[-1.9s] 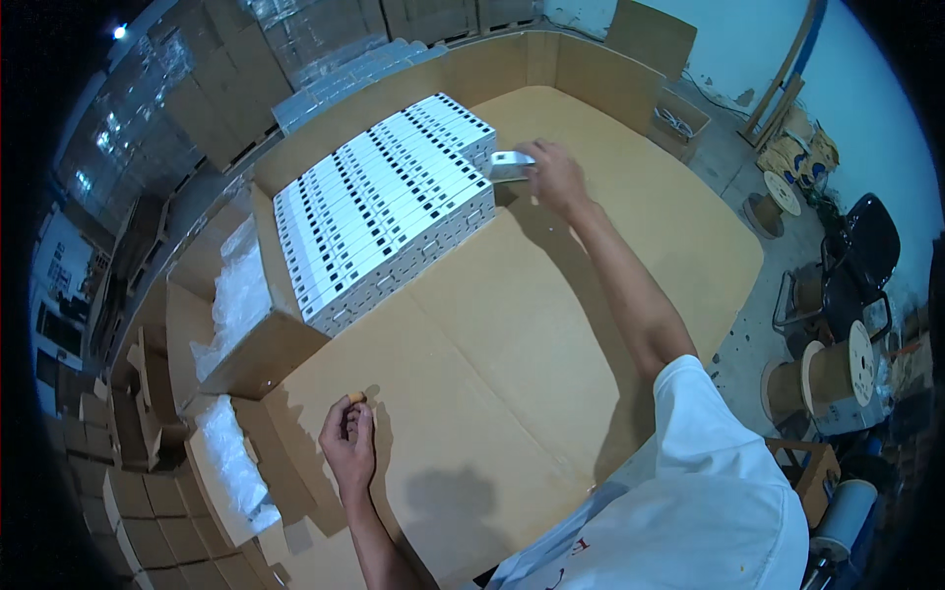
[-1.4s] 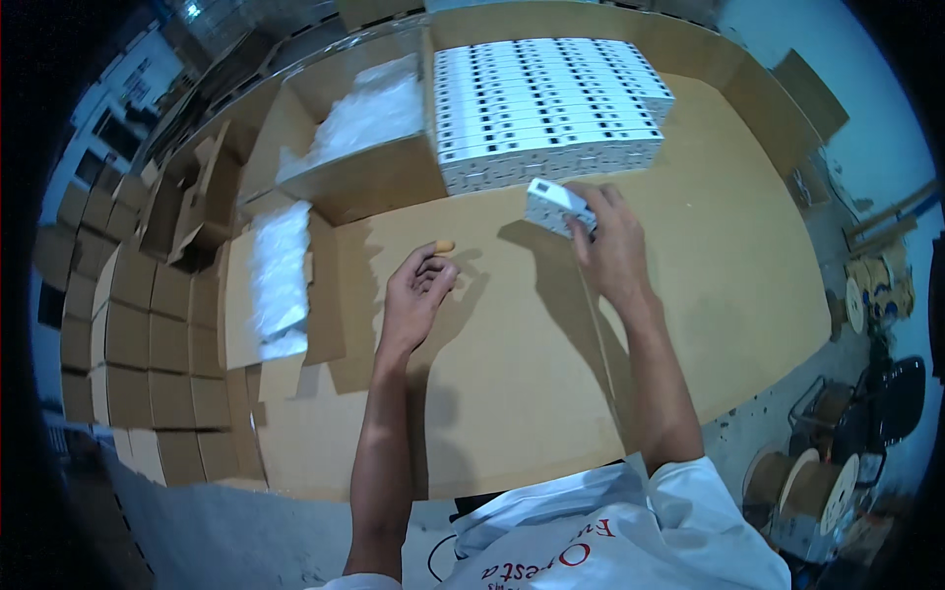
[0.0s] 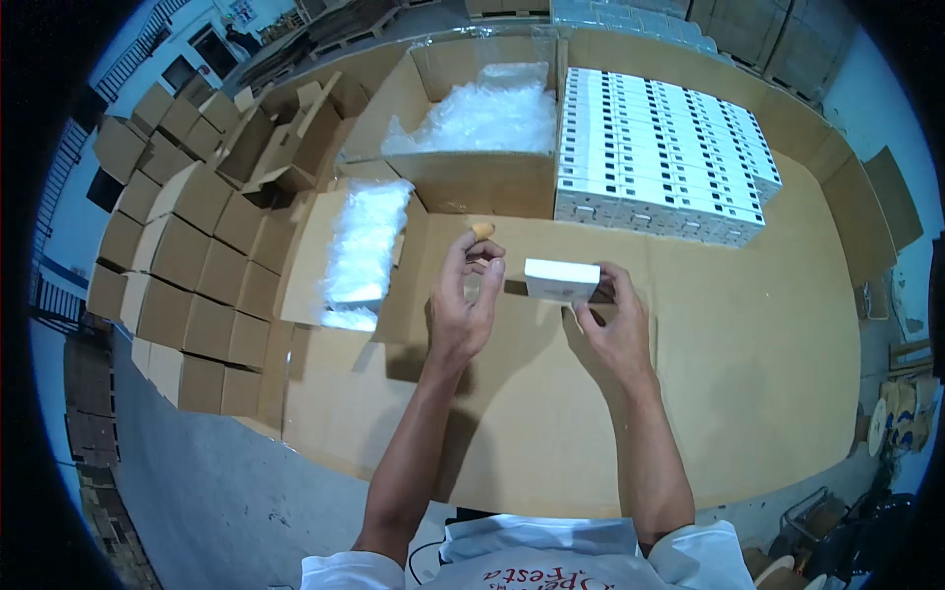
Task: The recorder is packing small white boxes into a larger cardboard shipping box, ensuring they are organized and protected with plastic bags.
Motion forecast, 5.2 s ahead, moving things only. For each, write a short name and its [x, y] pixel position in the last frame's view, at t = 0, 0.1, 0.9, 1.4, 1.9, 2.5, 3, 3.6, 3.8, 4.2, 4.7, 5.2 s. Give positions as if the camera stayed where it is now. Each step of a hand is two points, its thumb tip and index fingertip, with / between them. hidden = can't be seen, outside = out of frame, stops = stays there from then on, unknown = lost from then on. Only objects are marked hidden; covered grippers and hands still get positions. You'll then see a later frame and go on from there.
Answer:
clear plastic bag: hidden hidden hidden [410, 69] [526, 273] [551, 350] [559, 326] [563, 331] [563, 339] [551, 361] [536, 390] [541, 393]
left hand: [501, 265]/[484, 231] [495, 217]/[490, 202] [403, 106]/[405, 102] [386, 40]/[388, 21] [454, 233]/[436, 183] [498, 342]/[494, 288] [526, 363]/[521, 305] [526, 363]/[525, 307] [529, 365]/[528, 310] [527, 370]/[525, 314] [523, 369]/[526, 327] [522, 363]/[528, 325]
right hand: [579, 303]/[597, 269] [582, 301]/[601, 263] [591, 277]/[605, 236] [593, 291]/[615, 245] [608, 332]/[623, 298] [598, 355]/[596, 348] [621, 318]/[623, 304] [635, 313]/[645, 296] [607, 327]/[611, 315] [595, 352]/[597, 347] [556, 360]/[557, 354] [562, 352]/[560, 346]

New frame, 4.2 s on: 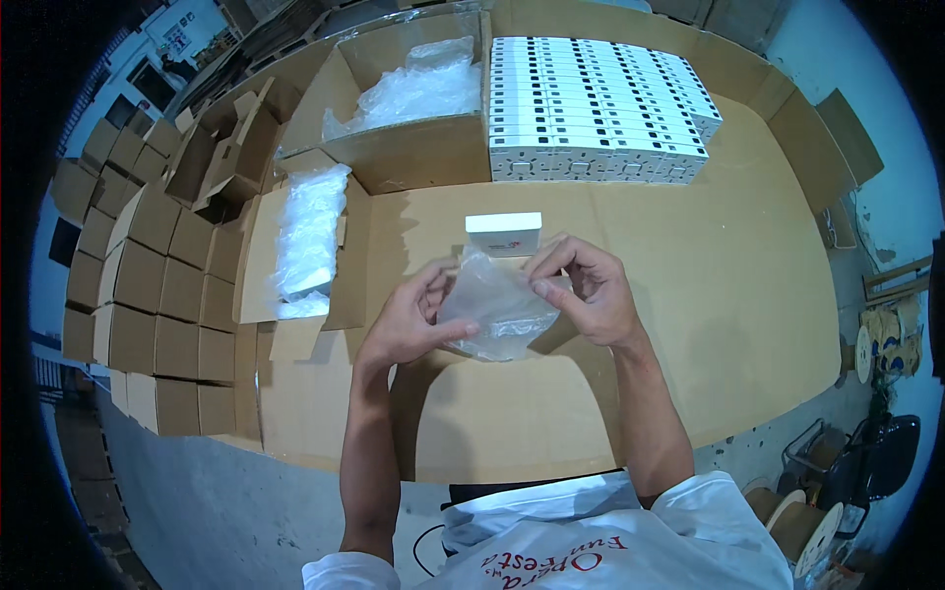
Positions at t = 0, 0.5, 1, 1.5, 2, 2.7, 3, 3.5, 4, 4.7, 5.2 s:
small white box with logo: [503, 233] [503, 233] [503, 233] [503, 233] [503, 233] [503, 233] [503, 233] [503, 233] [511, 212] [510, 240] [507, 263]
clear plastic bag: [496, 307] [487, 340] [493, 342] [491, 352] [469, 349] [473, 340] [476, 324] [484, 303] [488, 302] [480, 311] [484, 319]
left hand: [474, 321]/[465, 268] [470, 321]/[465, 277] [468, 316]/[469, 276] [475, 320]/[482, 281] [444, 302]/[451, 275] [454, 319]/[452, 297] [465, 340]/[447, 244] [470, 324]/[463, 266] [473, 322]/[464, 266] [466, 326]/[462, 270] [470, 330]/[467, 272]
right hand: [539, 286]/[539, 280] [501, 304]/[501, 298] [504, 292]/[502, 288] [503, 305]/[500, 301] [495, 285]/[493, 292] [501, 318]/[510, 300] [508, 322]/[516, 307] [530, 252]/[529, 224] [537, 228]/[547, 212] [545, 236]/[552, 228] [538, 239]/[545, 230]

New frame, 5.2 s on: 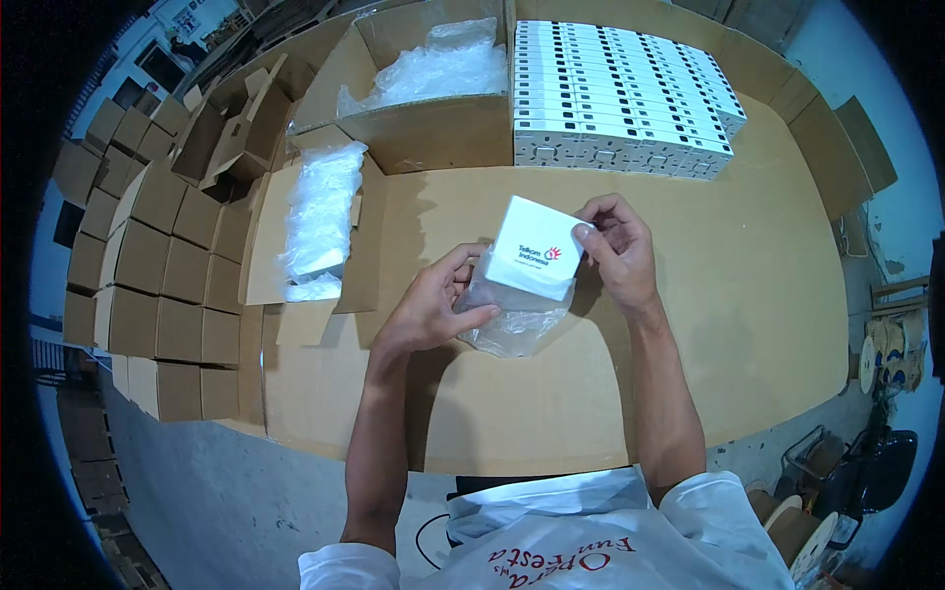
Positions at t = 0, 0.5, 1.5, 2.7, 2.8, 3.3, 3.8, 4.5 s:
small white box with logo: [534, 249] [514, 262] [511, 267] [517, 253] [519, 255] [515, 250] [521, 257] [519, 260]
clear plastic bag: [514, 307] [512, 296] [512, 270] [519, 245] [521, 248] [515, 247] [521, 260] [519, 264]
left hand: [498, 318]/[496, 256] [499, 271]/[482, 232] [471, 233]/[468, 211] [494, 248]/[487, 223] [490, 244]/[494, 230] [484, 232]/[489, 217] [495, 263]/[505, 245] [492, 271]/[502, 255]
right hand: [576, 226]/[584, 217] [547, 244]/[554, 234] [556, 232]/[551, 234] [541, 245]/[543, 215] [541, 245]/[539, 227] [541, 233]/[531, 219] [548, 254]/[533, 239] [543, 278]/[529, 265]

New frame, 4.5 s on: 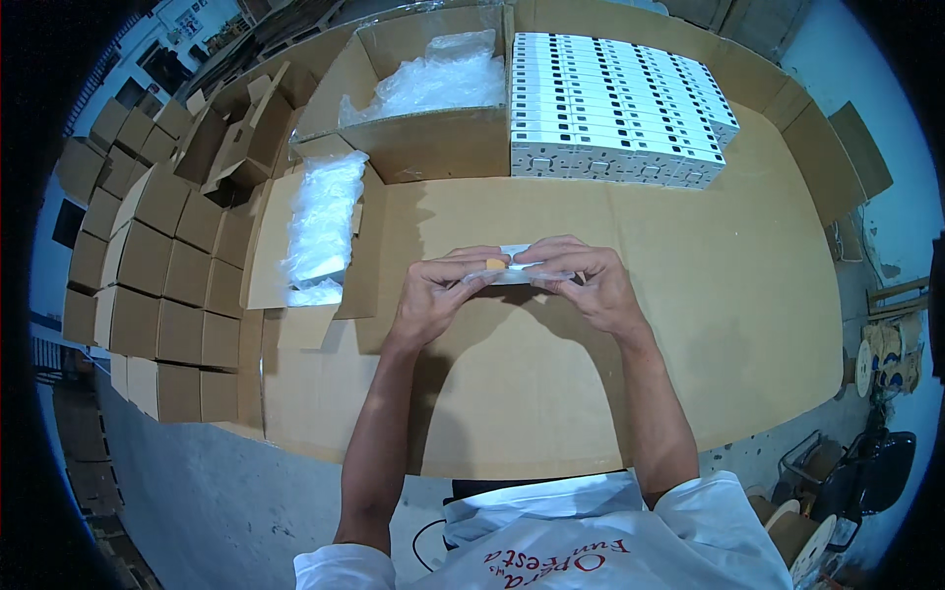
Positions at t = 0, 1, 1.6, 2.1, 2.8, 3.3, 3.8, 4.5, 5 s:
small white box with logo: [515, 265] [504, 264] [504, 270] [497, 295] [367, 233] [277, 281] [252, 307] [241, 315] [241, 318]
clear plastic bag: [515, 270] [507, 259] [504, 269] [497, 295] [366, 230] [277, 278] [251, 304] [240, 313] [241, 316]
left hand: [489, 276]/[499, 261] [469, 243]/[488, 247] [459, 244]/[480, 239] [479, 304]/[481, 278] [445, 334]/[438, 291] [433, 316]/[434, 287] [405, 324]/[407, 290] [410, 325]/[411, 293] [422, 327]/[423, 298]
right hand: [538, 283]/[525, 270] [545, 266]/[521, 254] [521, 283]/[519, 255] [517, 302]/[517, 280] [400, 254]/[402, 229] [294, 294]/[294, 277] [277, 315]/[257, 285] [261, 327]/[235, 313] [262, 329]/[237, 318]

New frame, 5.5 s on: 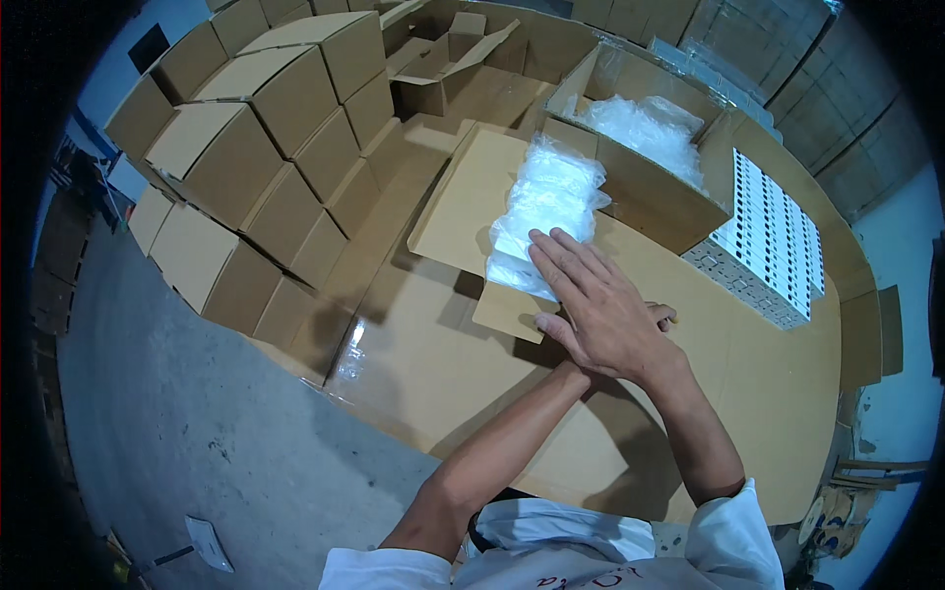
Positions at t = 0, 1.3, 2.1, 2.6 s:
open cardboard carton of bagged boxes: [545, 221] [561, 217] [636, 294] [719, 395]
left hand: [667, 346]/[671, 323] [626, 365]/[554, 322] [654, 407]/[633, 401] [726, 440]/[733, 380]
right hand: [541, 321]/[536, 249] [777, 413]/[778, 380] [796, 409]/[802, 384] [803, 443]/[814, 419]

